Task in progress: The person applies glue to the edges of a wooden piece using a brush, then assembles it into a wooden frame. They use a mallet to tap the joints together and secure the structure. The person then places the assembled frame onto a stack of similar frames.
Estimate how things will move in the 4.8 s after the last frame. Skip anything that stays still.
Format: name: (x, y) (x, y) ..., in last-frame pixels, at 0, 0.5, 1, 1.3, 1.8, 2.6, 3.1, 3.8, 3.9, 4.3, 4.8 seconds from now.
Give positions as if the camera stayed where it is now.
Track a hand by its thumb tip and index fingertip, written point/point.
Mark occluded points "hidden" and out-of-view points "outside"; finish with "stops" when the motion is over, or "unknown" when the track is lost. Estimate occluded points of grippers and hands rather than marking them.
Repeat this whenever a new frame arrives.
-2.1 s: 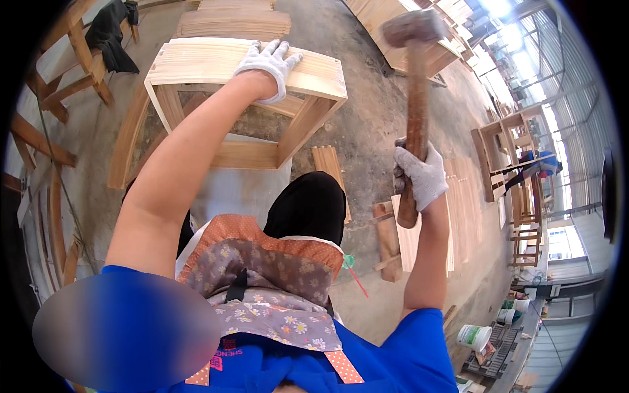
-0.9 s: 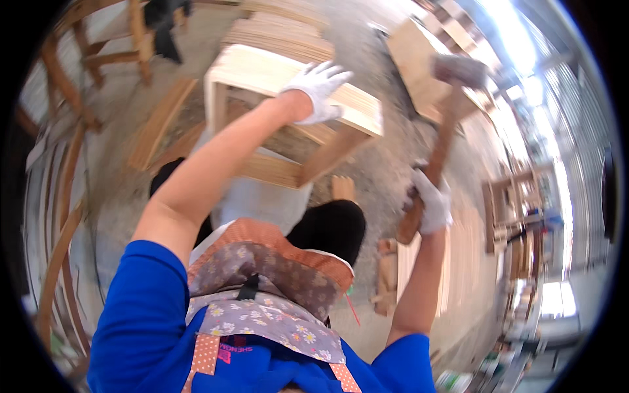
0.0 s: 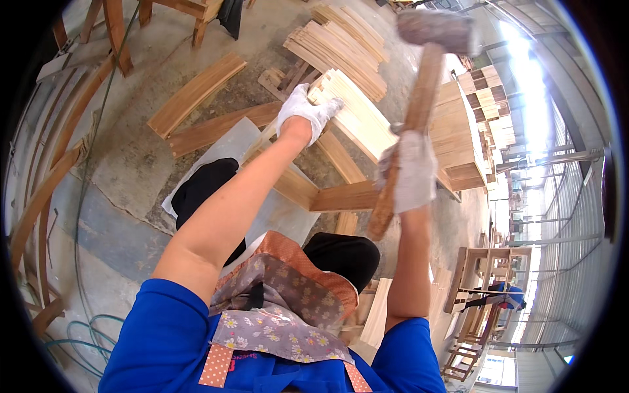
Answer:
wooden-handled mallet: (418, 110) (422, 109) (382, 124) (418, 115) (361, 132) (362, 134) (381, 144) (443, 228) (447, 237) (440, 242) (437, 240)
rectangular wooden box frame: (332, 145) (334, 149) (339, 148) (335, 145) (342, 150) (343, 151) (345, 150) (348, 153) (350, 157) (343, 155) (345, 154)
left hand: (339, 105)/(308, 89) (343, 106)/(315, 93) (333, 116)/(309, 86) (309, 104)/(301, 87) (311, 108)/(304, 91) (310, 107)/(303, 91) (314, 112)/(301, 86) (302, 92)/(296, 82) (309, 93)/(298, 81) (316, 92)/(301, 80) (316, 91)/(303, 80)
right hand: (399, 133)/(383, 138) (404, 123)/(389, 131) (380, 148)/(374, 158) (395, 143)/(385, 153) (364, 146)/(364, 156) (360, 155)/(360, 164) (382, 165)/(370, 179) (437, 244)/(418, 244) (440, 251)/(422, 252) (428, 253)/(419, 257) (431, 251)/(424, 258)

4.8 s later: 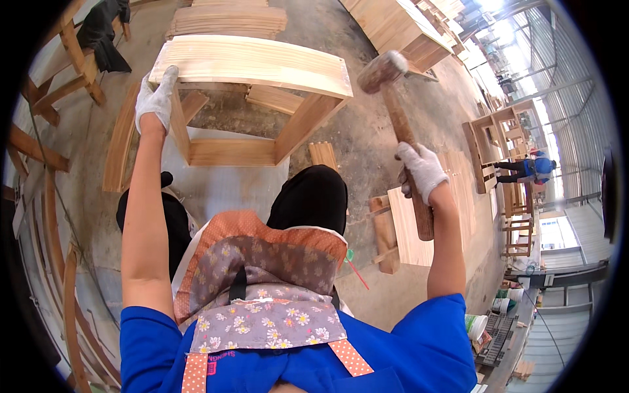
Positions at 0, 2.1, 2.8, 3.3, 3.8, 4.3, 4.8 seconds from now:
rectangular wooden box frame: (248, 98) (250, 98) (249, 159) (285, 10) (266, 72) (245, 112) (267, 117)
left hand: (174, 68)/(166, 67) (152, 85)/(168, 84) (167, 132)/(167, 117) (124, 2)/outside (129, 75)/(149, 66) (134, 79)/(154, 74) (214, 52)/(210, 14)
right hand: (400, 143)/(399, 155) (343, 91)/(326, 93) (330, 118)/(313, 122) (421, 57)/(388, 40) (369, 101)/(350, 92) (335, 99)/(318, 104) (336, 209)/(334, 214)

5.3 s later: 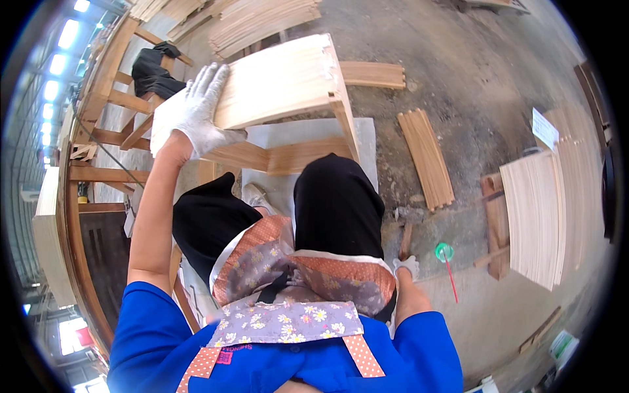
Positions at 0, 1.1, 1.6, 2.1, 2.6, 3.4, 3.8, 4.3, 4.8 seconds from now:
wooden-handled mallet: (406, 239) (426, 8) (395, 66) (409, 2) (412, 10) outside outside outside (441, 62)
rectangular wooden box frame: (263, 108) (246, 123) stops
left hand: (231, 130)/(223, 65) (252, 118)/(232, 61) stops
right hand: (396, 262)/(412, 261) (424, 41)/(435, 69) (394, 93)/(419, 113) (409, 39)/(430, 71) (402, 45)/(426, 78) (421, 42)/(443, 73) outside/(442, 40) (405, 28)/(438, 73) (430, 129)/(448, 145)

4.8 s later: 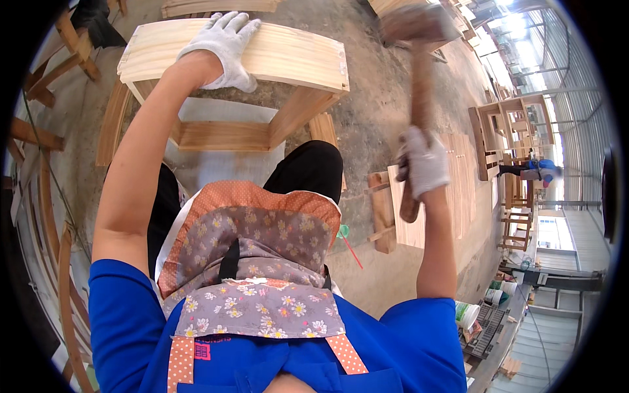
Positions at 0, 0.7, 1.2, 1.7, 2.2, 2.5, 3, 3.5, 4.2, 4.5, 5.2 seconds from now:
wooden-handled mallet: (421, 98) (432, 85) (423, 85) (392, 100) (390, 106) (396, 99) (215, 23) (199, 7) (245, 137) (228, 165) (209, 129)
rectangular wooden box frame: (233, 84) (233, 80) (232, 83) (236, 83) (214, 82) (213, 80) (219, 79) (215, 79) (241, 78) (246, 80) (246, 79)
left hand: (243, 76)/(253, 18) (247, 73)/(256, 15) (247, 75)/(256, 19) (251, 79)/(260, 22) (249, 84)/(251, 25) (157, 62)/(114, 60) (181, 56)/(155, 53) (179, 57)/(153, 55) (177, 90)/(167, 81) (174, 100)/(169, 98) (174, 105)/(171, 103)
right hand: (406, 128)/(404, 139) (421, 112)/(415, 123) (408, 110)/(406, 123) (388, 120)/(394, 134) (383, 125)/(386, 140) (394, 117)/(391, 134) (222, 56)/(238, 76) (196, 33)/(220, 45) (264, 208)/(257, 195) (232, 195)/(238, 190) (213, 168)/(222, 161)

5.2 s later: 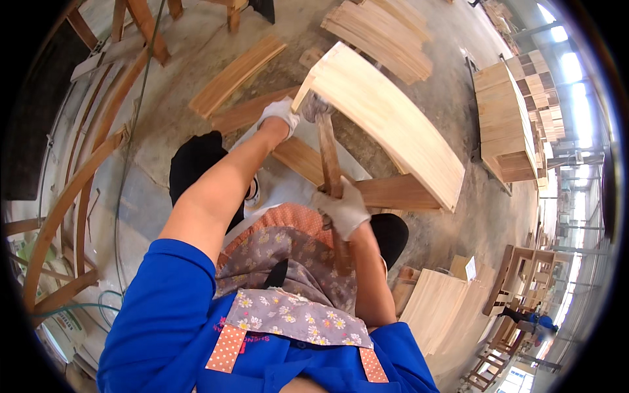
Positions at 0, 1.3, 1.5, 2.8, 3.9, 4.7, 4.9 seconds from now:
wooden-handled mallet: (330, 165) (331, 213) (342, 221) (459, 238) (480, 205) (426, 152) (404, 118)
rectangular wooden box frame: (368, 136) (350, 127) (346, 121) (373, 140) (363, 133) (352, 128) (349, 124)
left hand: (298, 114)/(294, 110) (291, 21)/(293, 21) (290, 11)/(285, 1) (363, 114)/(401, 97) (359, 114)/(395, 95) (293, 58)/(265, 35) (300, 56)/(291, 49)
right hand: (317, 199)/(324, 197) (313, 232)/(316, 230) (323, 238)/(325, 238) (433, 266)/(433, 261) (463, 211)/(460, 214) (402, 194)/(398, 177) (376, 173)/(373, 156)

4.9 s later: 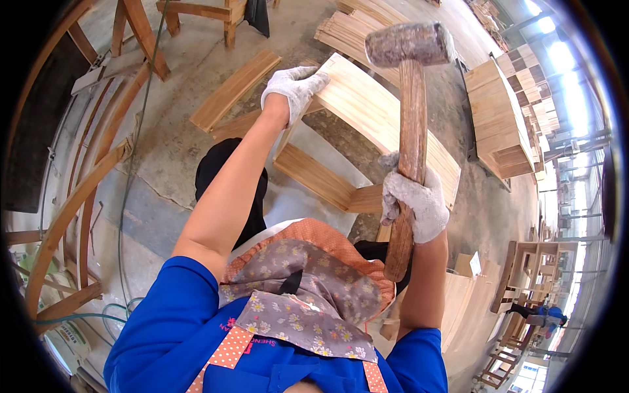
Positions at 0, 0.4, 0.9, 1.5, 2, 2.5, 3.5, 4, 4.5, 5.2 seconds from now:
wooden-handled mallet: (413, 133) (400, 126) (418, 98) (377, 117) (382, 116) (411, 89) (361, 225) (363, 224) (362, 222) (385, 95)
left hand: (322, 78)/(312, 71) (312, 81)/(318, 75) (313, 78)/(319, 74) (317, 80)/(320, 77) (309, 76)/(319, 71) (311, 74)/(320, 70) (324, 49)/(322, 53) (334, 54)/(325, 56) (320, 75)/(318, 73) (317, 74)/(317, 71)
right hand: (390, 178)/(387, 165) (380, 174)/(380, 161) (396, 116)/(397, 121) (368, 135)/(375, 136) (371, 145)/(378, 147) (386, 108)/(391, 111) (348, 276)/(348, 261) (347, 274)/(348, 261) (347, 269)/(349, 259) (373, 92)/(369, 116)

